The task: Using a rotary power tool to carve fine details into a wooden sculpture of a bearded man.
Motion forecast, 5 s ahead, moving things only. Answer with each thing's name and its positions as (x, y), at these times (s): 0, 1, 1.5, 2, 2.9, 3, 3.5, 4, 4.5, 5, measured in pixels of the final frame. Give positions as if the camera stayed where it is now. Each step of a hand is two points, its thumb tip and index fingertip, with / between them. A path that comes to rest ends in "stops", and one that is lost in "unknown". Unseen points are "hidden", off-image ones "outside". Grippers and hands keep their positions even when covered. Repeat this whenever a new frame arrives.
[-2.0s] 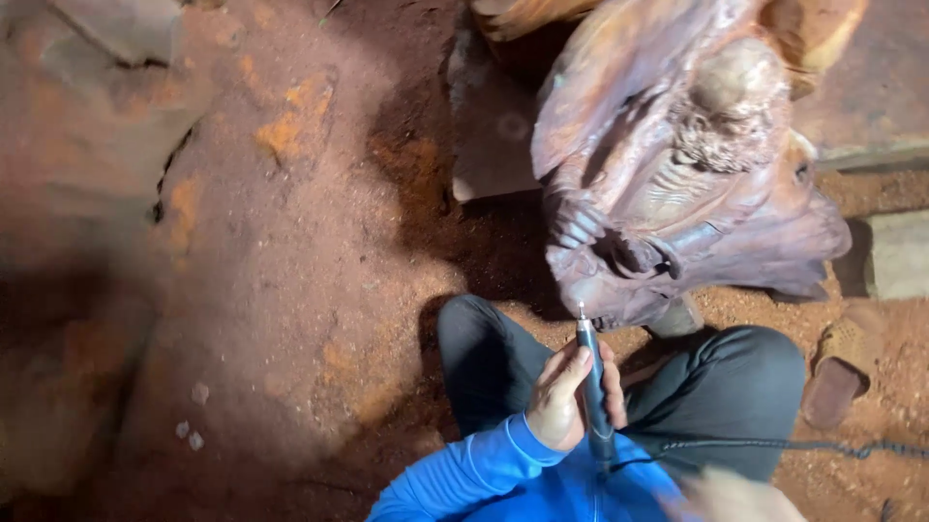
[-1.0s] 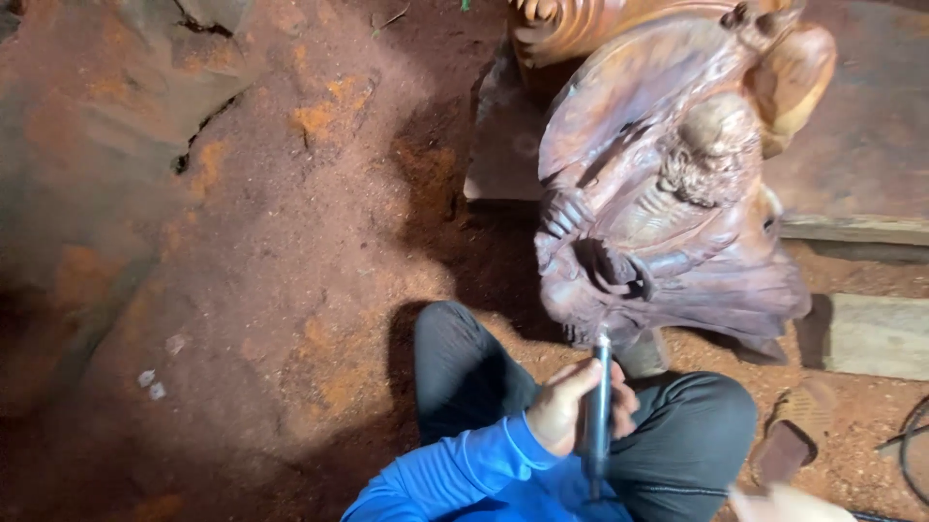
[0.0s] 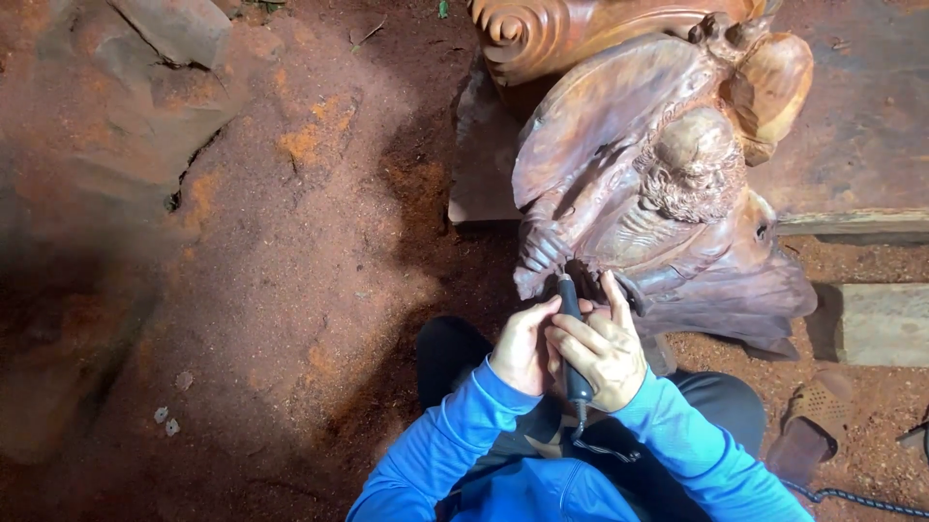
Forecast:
dark corded rotary carving tool: (575, 342) (574, 334) (574, 330) (576, 326) (577, 330) (578, 329) (582, 330) (586, 333) (602, 372) (583, 338)
left hand: (563, 285)/(573, 306) (561, 271)/(558, 301) (557, 277)/(581, 287) (559, 275)/(590, 281) (561, 279)/(592, 282) (559, 289)/(591, 295) (566, 276)/(596, 284) (566, 279)/(598, 286) (575, 326)/(600, 335) (570, 293)/(598, 301)
right hand: (550, 346)/(548, 332) (548, 343)/(546, 331) (546, 334)/(544, 323) (547, 329)/(547, 320) (552, 327)/(550, 324) (553, 329)/(551, 326) (558, 331)/(556, 328) (561, 332)/(559, 328) (572, 372)/(572, 359) (561, 339)/(557, 334)

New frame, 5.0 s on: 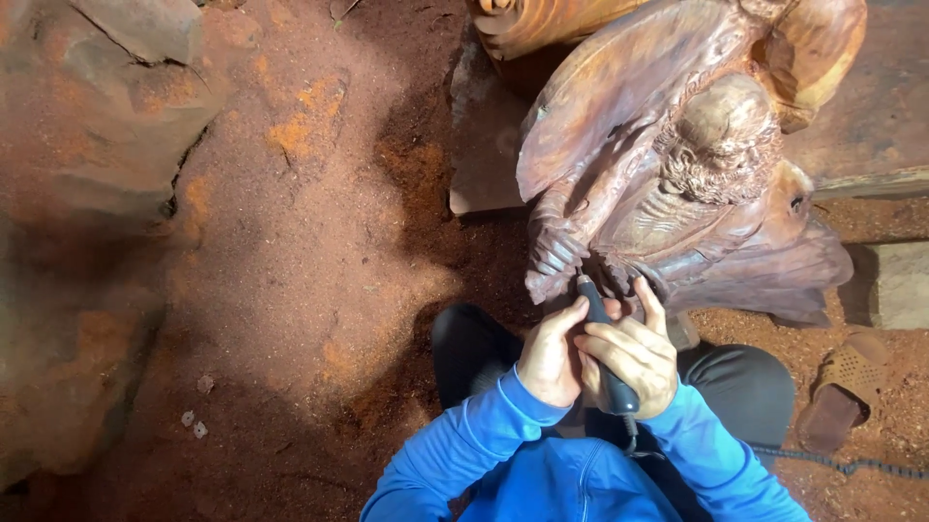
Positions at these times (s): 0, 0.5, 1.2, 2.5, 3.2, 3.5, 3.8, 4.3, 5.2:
dark corded rotary carving tool: (605, 345) (613, 346) (612, 349) (593, 354) (586, 337) stops
left hand: (587, 294)/(619, 300) (589, 290)/(618, 301) (590, 291)/(618, 301) (572, 306)/(612, 314) (568, 296)/(609, 306) stops
right hand: (583, 352)/(577, 344) (593, 356)/(586, 348) (592, 356)/(585, 348) (569, 377)/(573, 356) (557, 358)/(564, 360) stops

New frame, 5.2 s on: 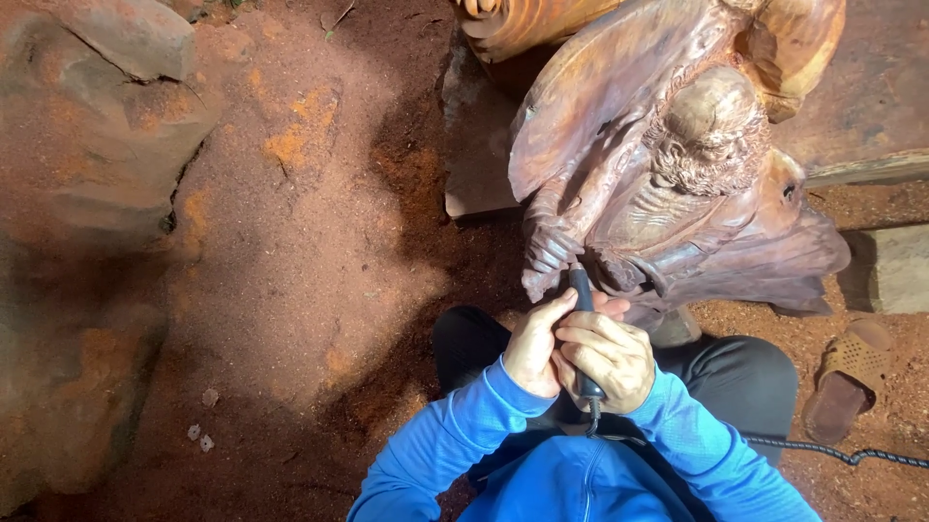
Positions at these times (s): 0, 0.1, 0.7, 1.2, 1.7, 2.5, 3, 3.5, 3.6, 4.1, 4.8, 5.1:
dark corded rotary carving tool: (585, 334) (585, 333) (590, 338) (595, 345) (598, 346) (604, 343) (610, 344) (611, 345) (612, 348) (625, 388) (605, 348) (607, 348)
left hand: (564, 293)/(604, 298) (566, 295)/(602, 301) (571, 300)/(607, 305) (578, 310)/(611, 315) (578, 311)/(608, 317) (608, 288)/(608, 320) (609, 290)/(617, 319) (611, 292)/(621, 318) (612, 293)/(620, 320) (601, 355)/(619, 329) (596, 309)/(602, 315) (599, 310)/(606, 318)
right hand: (557, 355)/(565, 357) (557, 355)/(565, 359) (561, 359)/(569, 364) (567, 367)/(574, 371) (570, 372)/(576, 369) (577, 366)/(583, 372) (583, 367)/(588, 371) (585, 368)/(593, 373) (586, 370)/(593, 374) (600, 420)/(616, 382) (591, 370)/(585, 341) (592, 370)/(586, 342)

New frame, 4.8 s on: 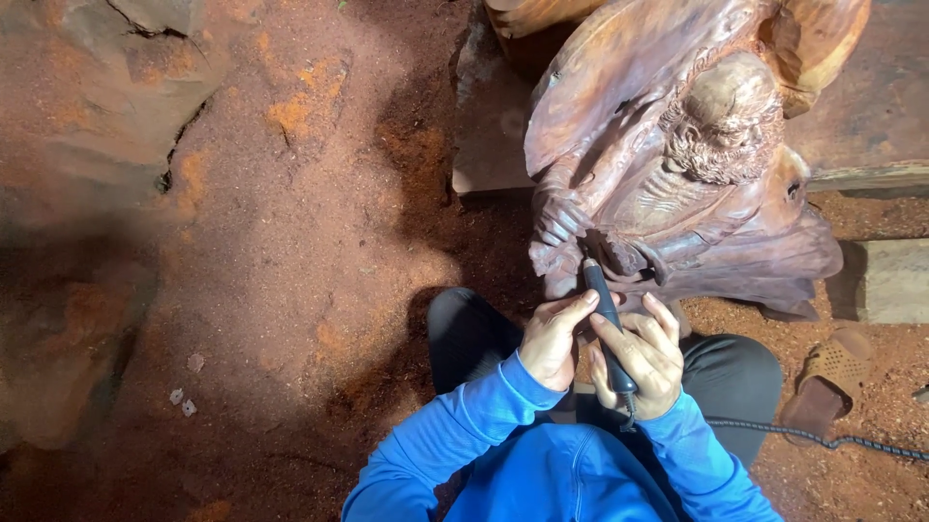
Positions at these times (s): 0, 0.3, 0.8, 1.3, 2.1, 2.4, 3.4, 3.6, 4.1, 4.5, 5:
dark corded rotary carving tool: (608, 326) (610, 326) (612, 329) (624, 375) (635, 337) (631, 338) (624, 324) (627, 327) (622, 336) stops
left hand: (602, 288)/(607, 295) (605, 289)/(610, 297) (611, 289)/(618, 299) (604, 332)/(630, 321) (618, 286)/(624, 292) (618, 284)/(622, 286) (607, 271)/(622, 276) (610, 277)/(624, 279) (614, 286)/(619, 290) stops
right hand: (593, 346)/(589, 317) (594, 347)/(591, 318) (597, 350)/(594, 320) (600, 385)/(614, 368) (618, 343)/(613, 317) (615, 342)/(611, 319) (607, 326)/(603, 304) (611, 336)/(609, 310) (603, 343)/(603, 316) stops

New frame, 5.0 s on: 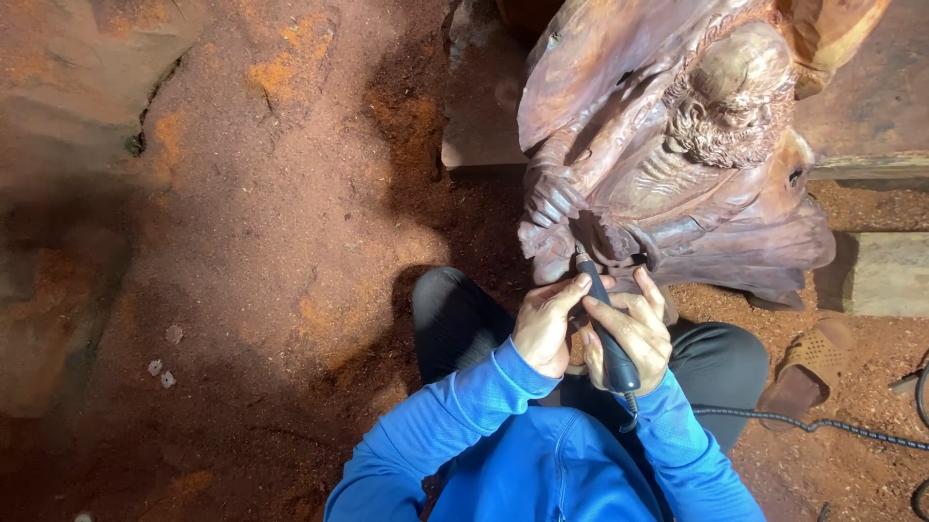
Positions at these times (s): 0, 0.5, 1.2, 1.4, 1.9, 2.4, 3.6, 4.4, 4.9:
dark corded rotary carving tool: (605, 323) (598, 329) (594, 340) (595, 338) (601, 327) stops
right hand: (585, 327)/(584, 301) (578, 331)/(579, 302) (573, 342)/(573, 315) (575, 342)/(574, 314) (579, 332)/(581, 304) (574, 328)/(574, 303) (576, 341)/(572, 318) stops

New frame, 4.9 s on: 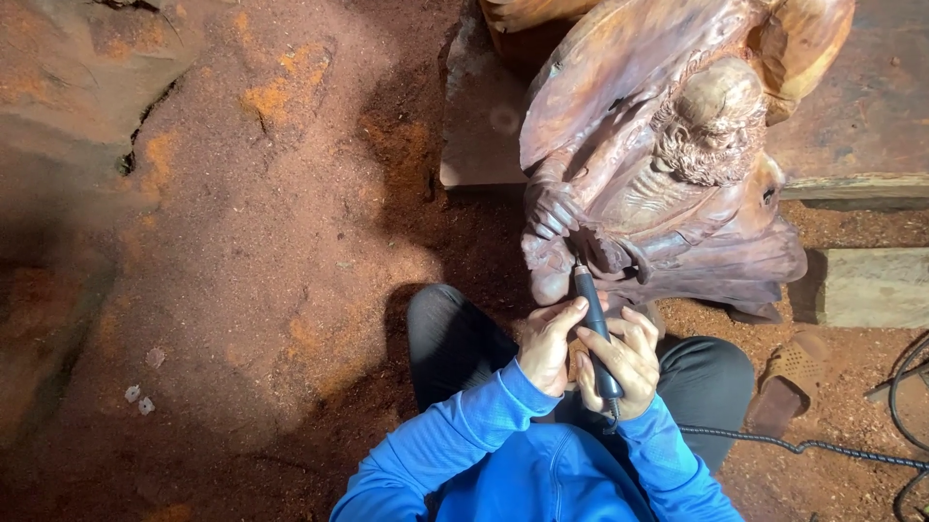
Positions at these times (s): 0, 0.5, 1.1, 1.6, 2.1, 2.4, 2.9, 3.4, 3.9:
dark corded rotary carving tool: (597, 332) (599, 338) (613, 358) (654, 426) (641, 360) (637, 343) (634, 337) (639, 346) (643, 395)
left hand: (598, 293)/(600, 303) (604, 300)/(603, 309) (604, 327)/(620, 320) (621, 374)/(645, 381) (615, 309)/(628, 304) (613, 290)/(623, 292) (608, 283)/(618, 286) (618, 293)/(626, 294) (625, 355)/(646, 353)
right hand: (579, 353)/(575, 331) (580, 359)/(577, 337) (593, 385)/(597, 360) (625, 446)/(637, 411) (621, 367)/(620, 339) (619, 345)/(614, 320) (616, 336)/(610, 314) (619, 352)/(616, 324) (648, 418)/(640, 367)

